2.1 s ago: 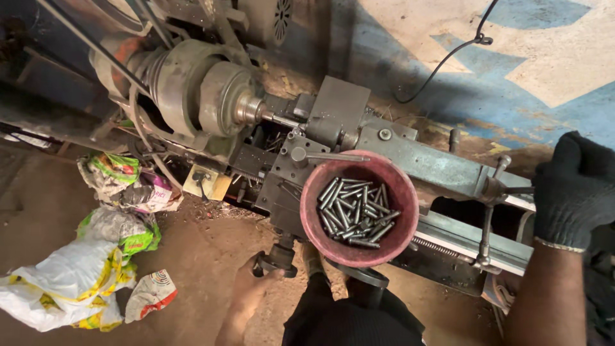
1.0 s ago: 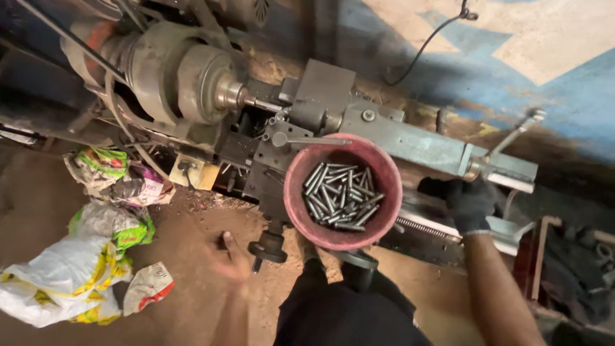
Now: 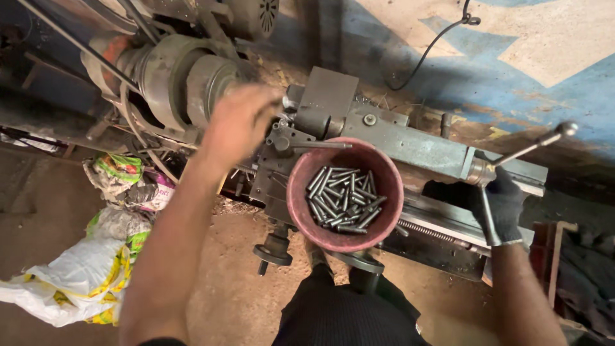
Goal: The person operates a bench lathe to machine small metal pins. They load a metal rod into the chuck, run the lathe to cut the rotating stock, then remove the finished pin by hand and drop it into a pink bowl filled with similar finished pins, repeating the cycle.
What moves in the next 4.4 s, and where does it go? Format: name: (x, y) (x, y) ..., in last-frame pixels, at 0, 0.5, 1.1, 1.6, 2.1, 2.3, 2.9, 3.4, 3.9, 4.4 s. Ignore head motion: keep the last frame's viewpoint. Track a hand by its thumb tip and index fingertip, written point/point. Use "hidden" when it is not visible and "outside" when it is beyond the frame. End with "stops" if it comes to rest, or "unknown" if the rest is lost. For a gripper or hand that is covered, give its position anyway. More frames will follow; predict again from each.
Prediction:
left hand: (282, 117)/(287, 103) (273, 112)/(271, 113) (276, 116)/(278, 106) (256, 237)/(264, 242) (283, 256)/(283, 246) (267, 260)/(274, 244) (271, 248)/(263, 247) (237, 243)/(263, 247) (323, 199)/(319, 194) (331, 190)/(331, 188)
right hand: (472, 174)/(479, 159) (470, 174)/(480, 162) (535, 227)/(537, 211) (566, 125)/(568, 126) (565, 131)/(571, 127) (573, 123)/(567, 127) (571, 121)/(564, 122) (468, 189)/(471, 197) (520, 133)/(567, 106) (486, 153)/(500, 132)

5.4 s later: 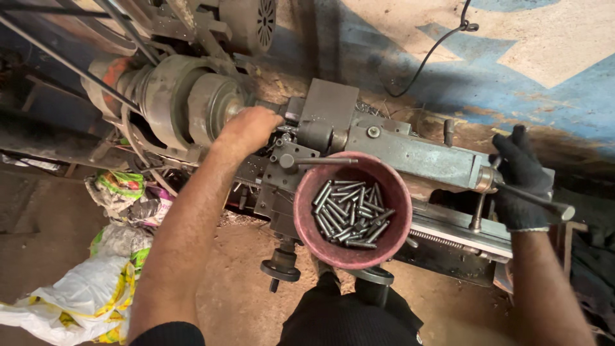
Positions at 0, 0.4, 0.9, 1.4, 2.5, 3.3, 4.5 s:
left hand: (273, 124)/(277, 126) (278, 125)/(273, 128) (272, 127)/(274, 128) (251, 215)/(246, 207) (273, 270)/(284, 253) (299, 272)/(259, 249) (366, 230)/(346, 217)
right hand: (493, 156)/(499, 139) (528, 157)/(524, 155) (565, 229)/(518, 247) (584, 143)/(587, 129) (565, 124)/(568, 119) (564, 126)/(561, 121) (515, 159)/(517, 138)

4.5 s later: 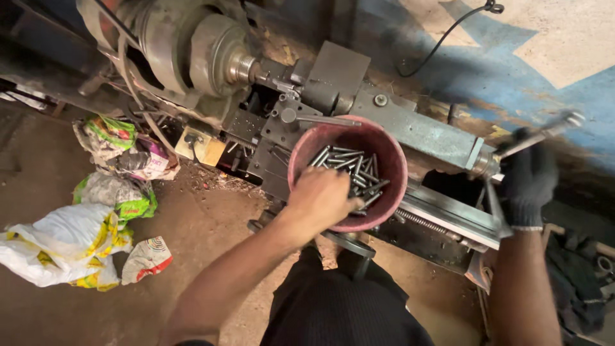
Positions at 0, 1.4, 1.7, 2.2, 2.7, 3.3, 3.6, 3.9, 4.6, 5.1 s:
left hand: (358, 202)/(339, 187) (274, 87)/(278, 86) (280, 82)/(275, 86) (281, 82)/(277, 85) (246, 189)/(245, 183) (292, 241)/(283, 225) (271, 247)/(267, 229) (283, 246)/(258, 223) (247, 222)/(270, 236) (234, 208)/(228, 205)
right hand: (514, 153)/(519, 132) (471, 165)/(485, 144) (482, 152)/(496, 131) (593, 206)/(539, 190) (583, 130)/(571, 135) (582, 122)/(565, 140) (582, 123)/(567, 137) (580, 123)/(567, 136) (576, 114)/(568, 120) (500, 209)/(497, 213)

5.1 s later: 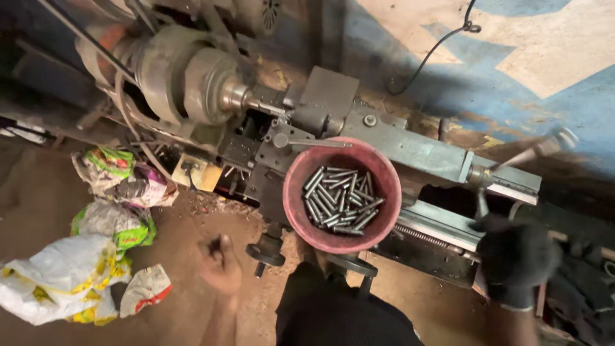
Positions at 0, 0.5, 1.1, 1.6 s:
small steel pin: hidden hidden (284, 102) (278, 113)
left hand: (231, 234)/(225, 231) (355, 184)/(342, 182) (277, 104)/(281, 91) (268, 113)/(267, 115)
right hand: (497, 222)/(494, 226) (471, 193)/(447, 200) (471, 192)/(491, 169) (464, 196)/(471, 195)

